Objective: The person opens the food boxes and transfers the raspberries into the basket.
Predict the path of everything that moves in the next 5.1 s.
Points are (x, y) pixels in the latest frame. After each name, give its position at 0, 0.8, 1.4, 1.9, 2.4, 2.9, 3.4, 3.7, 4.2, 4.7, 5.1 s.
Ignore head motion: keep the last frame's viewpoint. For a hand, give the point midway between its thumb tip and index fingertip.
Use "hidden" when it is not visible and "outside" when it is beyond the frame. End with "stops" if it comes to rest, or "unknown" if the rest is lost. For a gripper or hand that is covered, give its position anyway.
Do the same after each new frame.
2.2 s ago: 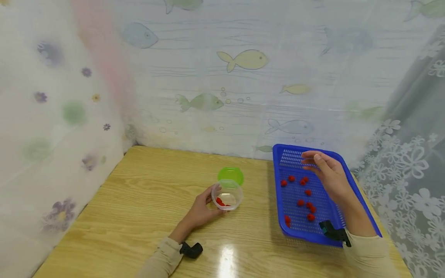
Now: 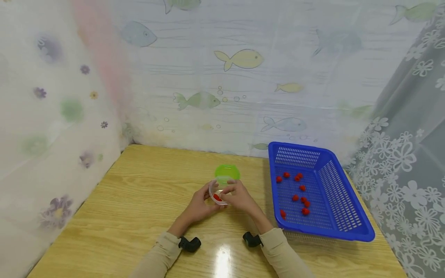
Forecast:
red raspberry: hidden hidden hidden hidden (221, 186) (227, 175) (228, 172) (228, 171) (232, 167) (253, 157) (283, 150)
right hand: (218, 195) (218, 199) (218, 200) (217, 194) (219, 186) (225, 175) (226, 172) (226, 170) (231, 167) (252, 157) (281, 151)

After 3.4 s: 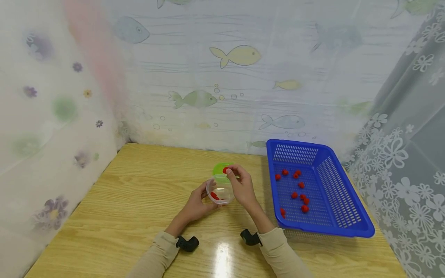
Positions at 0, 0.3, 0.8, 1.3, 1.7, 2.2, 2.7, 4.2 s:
red raspberry: (226, 170) (226, 168) (230, 165) (252, 155) (283, 146) (295, 146) (297, 149) (283, 186)
right hand: (224, 170) (224, 168) (228, 165) (249, 155) (278, 149) (293, 148) (296, 150) (306, 144)

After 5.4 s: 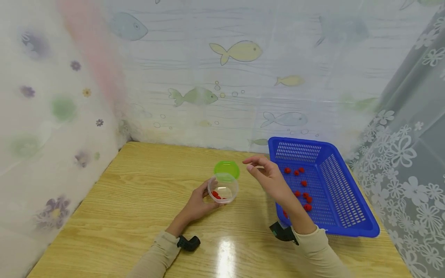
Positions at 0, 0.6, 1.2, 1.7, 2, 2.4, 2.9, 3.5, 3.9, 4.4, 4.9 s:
red raspberry: (215, 194) (215, 194) (215, 194) (215, 194) (215, 194) (215, 194) (214, 194) (216, 189) (216, 184) (220, 177) (222, 172)
right hand: (243, 164) (223, 183) (216, 186) (213, 191) (214, 195) (215, 194) (217, 197) (214, 189) (215, 183) (219, 176) (220, 172)

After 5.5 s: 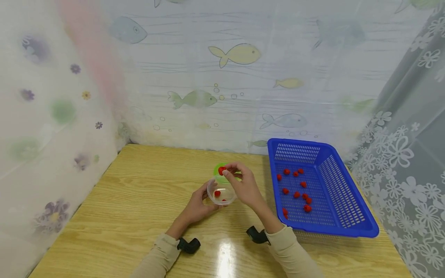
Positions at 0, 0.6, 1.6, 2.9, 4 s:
red raspberry: (222, 171) (233, 169) (270, 160) (301, 152) (279, 183)
right hand: (221, 170) (232, 168) (269, 161) (300, 151) (288, 153)

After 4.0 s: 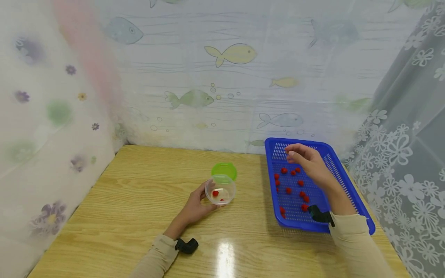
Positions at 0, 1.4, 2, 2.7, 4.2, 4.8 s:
red raspberry: (215, 193) (215, 193) (215, 193) (214, 190) (213, 178) (216, 170)
right hand: (284, 152) (218, 180) (211, 189) (212, 191) (211, 181) (213, 172)

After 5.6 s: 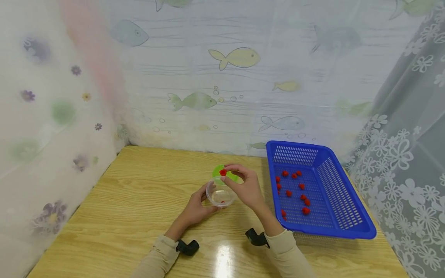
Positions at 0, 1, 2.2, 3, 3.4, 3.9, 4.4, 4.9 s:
red raspberry: (223, 172) (299, 152) (279, 183) stops
right hand: (221, 174) (295, 154) (304, 156) (290, 158) (261, 172) (229, 173) (218, 188) (215, 190)

